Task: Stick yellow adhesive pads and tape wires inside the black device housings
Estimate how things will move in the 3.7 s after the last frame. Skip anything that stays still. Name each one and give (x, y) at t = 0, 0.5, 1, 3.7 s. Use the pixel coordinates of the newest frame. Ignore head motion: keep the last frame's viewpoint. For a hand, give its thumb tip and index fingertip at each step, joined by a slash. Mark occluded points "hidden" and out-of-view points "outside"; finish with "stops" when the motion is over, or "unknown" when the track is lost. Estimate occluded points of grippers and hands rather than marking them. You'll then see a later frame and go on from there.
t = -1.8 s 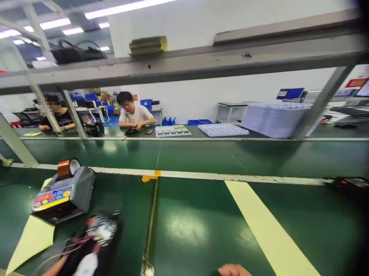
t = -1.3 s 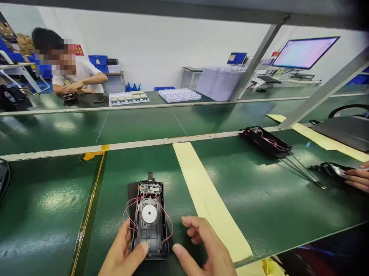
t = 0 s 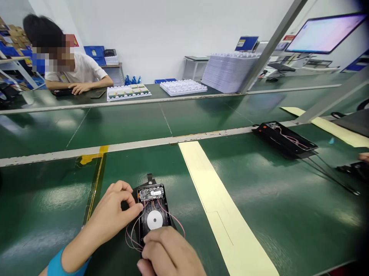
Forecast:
black device housing with circuit board and wires: (155, 218) (155, 219) (155, 232) (155, 232)
long yellow adhesive pad sheet: (222, 209) (222, 209) (222, 209) (232, 235)
left hand: (140, 203)/(130, 213) (135, 194)/(129, 205) (117, 221)/(129, 209) (241, 249)/(258, 255)
right hand: (151, 250)/(146, 253) (149, 250)/(148, 252) (183, 243)/(174, 242) (301, 256)/(294, 273)

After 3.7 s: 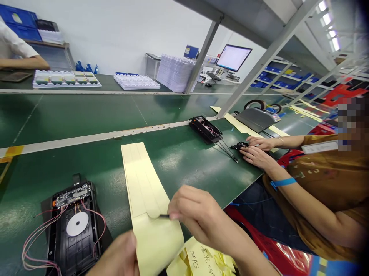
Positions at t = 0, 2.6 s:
long yellow adhesive pad sheet: (147, 207) (161, 174)
yellow-backed adhesive pad: (159, 216) (119, 202)
right hand: (176, 206)/(171, 220) (130, 222)/(121, 220)

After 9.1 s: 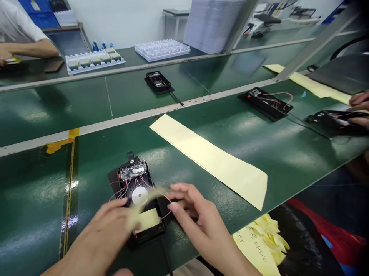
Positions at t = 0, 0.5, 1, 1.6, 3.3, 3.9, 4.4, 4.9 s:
yellow-backed adhesive pad: (145, 202) (129, 249) (119, 224) (134, 190) (137, 187) (136, 187) (136, 188) (133, 193)
right hand: (174, 202)/(173, 192) (145, 233)/(149, 243) (142, 205)/(151, 222) (148, 190)/(154, 196) (147, 187)/(156, 189) (144, 189)/(153, 191) (143, 187)/(148, 192) (142, 201)/(139, 202)

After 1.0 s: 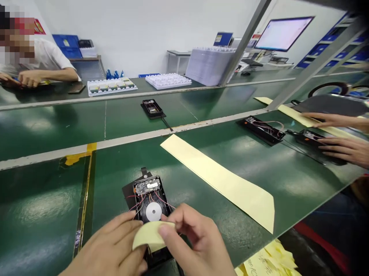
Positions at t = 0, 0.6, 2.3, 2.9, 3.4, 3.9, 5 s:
yellow-backed adhesive pad: (152, 234) (154, 205) (156, 202) (155, 203) (153, 204) (151, 208) (155, 203)
left hand: (144, 253)/(148, 246) (136, 244)/(144, 222) unknown
right hand: (168, 217)/(177, 235) (164, 206)/(172, 211) (162, 203)/(173, 205) (159, 205)/(171, 207) (158, 203)/(165, 208) (158, 217)/(155, 219) (177, 212)/(176, 219)

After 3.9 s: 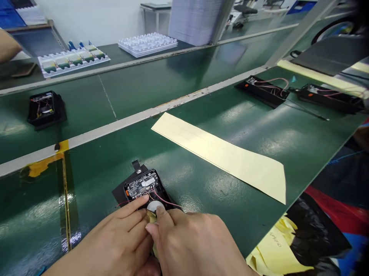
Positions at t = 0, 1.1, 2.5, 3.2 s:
black device housing with circuit board and wires: (149, 203) (149, 203) (147, 213) (156, 226)
yellow-backed adhesive pad: (152, 218) (156, 206) hidden (155, 217)
left hand: (163, 255)/(155, 242) (181, 262)/(169, 212) (138, 273)/(143, 247) outside/(155, 249)
right hand: (163, 225)/(159, 226) (185, 212)/(185, 221) outside/(145, 231) outside/(165, 229)

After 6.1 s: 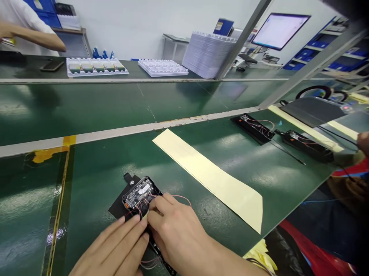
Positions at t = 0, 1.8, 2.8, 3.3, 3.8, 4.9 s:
black device housing with circuit board and wires: (148, 215) (162, 227) hidden hidden (147, 219) (146, 220)
yellow-backed adhesive pad: (145, 217) (153, 217) stops
left hand: (139, 256)/(149, 234) outside/(172, 253) unknown
right hand: (155, 225)/(151, 229) (265, 273)/outside (173, 250)/(175, 253) (177, 254)/(176, 257) (171, 256)/(167, 252) (177, 252)/(173, 256)

